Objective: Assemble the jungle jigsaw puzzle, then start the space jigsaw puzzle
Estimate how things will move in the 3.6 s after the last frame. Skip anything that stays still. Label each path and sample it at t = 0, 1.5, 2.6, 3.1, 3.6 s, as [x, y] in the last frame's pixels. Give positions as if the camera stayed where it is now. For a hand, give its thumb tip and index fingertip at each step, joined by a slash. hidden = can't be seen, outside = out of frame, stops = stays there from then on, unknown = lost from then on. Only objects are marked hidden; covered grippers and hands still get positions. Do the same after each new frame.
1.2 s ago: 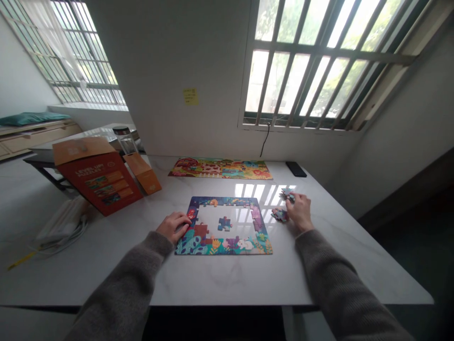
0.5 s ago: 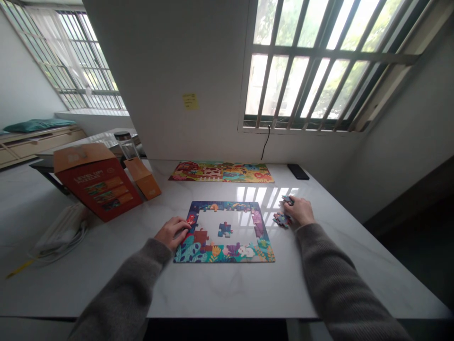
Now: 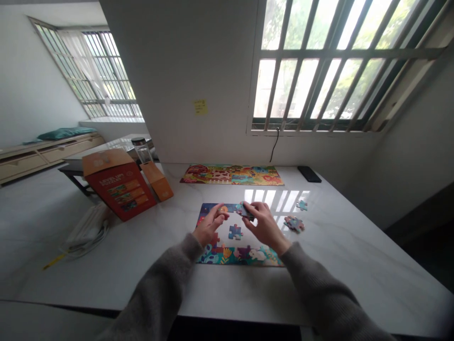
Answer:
small stack of jigsaw pieces: [245, 211] [222, 216] stops
dark blue and teal jigsaw piece: hidden [235, 218] [235, 220] [250, 214] [250, 226]
right hand: [246, 217]/[244, 201] [238, 221]/[244, 224] [249, 224]/[243, 214] [252, 223]/[251, 212] [252, 231]/[251, 225]

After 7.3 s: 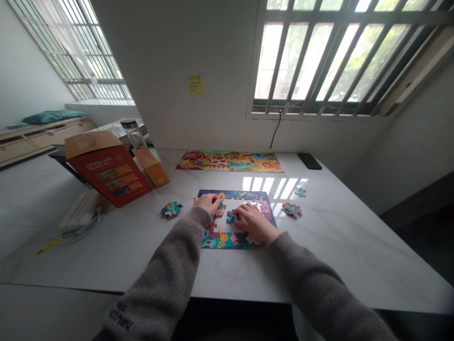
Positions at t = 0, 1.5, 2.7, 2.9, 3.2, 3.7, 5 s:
dark blue and teal jigsaw piece: [232, 216] [253, 203] [243, 203] stops
left hand: [220, 199]/[219, 204] [254, 208]/[257, 203] [239, 209]/[239, 206] [240, 210]/[240, 207] [240, 211]/[242, 205] [241, 208]/[243, 202] [243, 208]/[246, 202]
right hand: [236, 224]/[234, 216] [268, 206]/[262, 204] [266, 207]/[261, 204] [266, 207]/[261, 205] [266, 207]/[261, 205] [266, 208]/[261, 205] [252, 208]/[245, 204]

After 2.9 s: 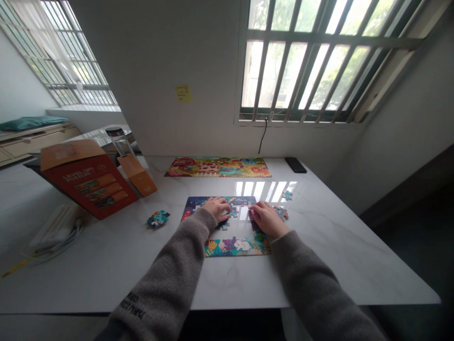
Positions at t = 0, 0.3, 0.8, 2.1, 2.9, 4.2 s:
right hand: [254, 212]/[249, 210] [254, 212]/[249, 210] [254, 213]/[249, 210] [240, 214]/[234, 210] stops

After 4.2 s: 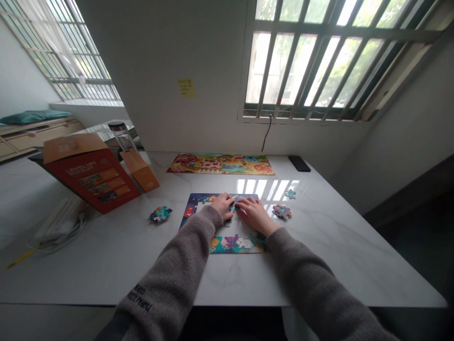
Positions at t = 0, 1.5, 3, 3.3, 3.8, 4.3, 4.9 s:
green and red jigsaw piece: hidden [210, 216] [212, 212] [211, 209] [218, 201] [236, 204] [229, 205]
left hand: [233, 211]/[235, 202] [189, 213]/[190, 209] [214, 217]/[219, 206] [214, 217]/[214, 209] [222, 209]/[221, 197] [237, 208]/[237, 197] [231, 204]/[229, 200]
right hand: [240, 210]/[236, 206] [245, 209]/[239, 208] [246, 210]/[239, 207] [247, 208]/[239, 205] [254, 198]/[248, 193] [243, 204]/[240, 199] [265, 195]/[260, 190]

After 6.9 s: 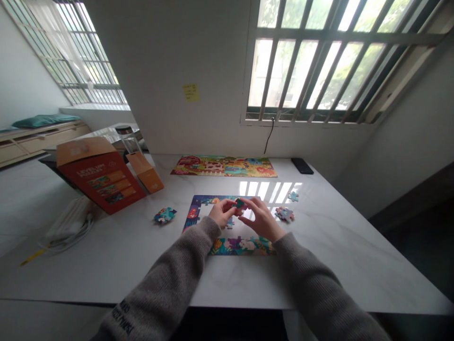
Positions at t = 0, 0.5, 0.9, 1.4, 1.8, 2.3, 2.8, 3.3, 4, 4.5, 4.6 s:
green and red jigsaw piece: [240, 206] [238, 214] [237, 215] [238, 227] [252, 213] [250, 214] [252, 220] [249, 221] stops
left hand: [240, 207]/[236, 204] [236, 205]/[229, 207] [238, 209]/[227, 209] [239, 215]/[230, 212] [234, 212]/[236, 212] [237, 221]/[240, 216] [235, 222]/[240, 216] [235, 224]/[240, 217] [236, 224]/[240, 217] [236, 220]/[239, 216] [239, 222]/[241, 217]
right hand: [242, 216]/[240, 200] [240, 224]/[236, 218] [244, 226]/[238, 225] [242, 231]/[234, 226] [255, 214]/[251, 209] [252, 215]/[248, 211] [258, 223]/[255, 217] [265, 214]/[260, 213] [253, 227]/[250, 217] [267, 209]/[262, 206] [270, 208]/[265, 205]

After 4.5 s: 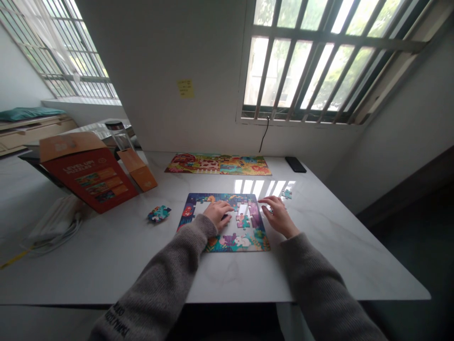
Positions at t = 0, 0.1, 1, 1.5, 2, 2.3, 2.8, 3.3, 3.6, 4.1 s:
green and red jigsaw piece: [243, 221] [243, 221] [244, 220] [243, 216] [236, 211] [238, 214] [240, 213] [233, 214] [236, 210] [241, 207]
left hand: [231, 217]/[235, 213] [234, 220]/[236, 214] [239, 228]/[236, 217] [239, 215]/[239, 211] [232, 208]/[231, 205] [237, 209]/[236, 205] [238, 206]/[236, 204] [234, 210]/[235, 205] [238, 204]/[236, 203] [241, 202]/[241, 201]
right hand: [262, 206]/[257, 204] [265, 205]/[259, 203] [253, 214]/[247, 210] [250, 212]/[246, 210] [266, 205]/[260, 199] [253, 211]/[248, 204] [246, 211]/[245, 208] [265, 201]/[263, 206] [262, 207]/[256, 207] [257, 211]/[251, 209]

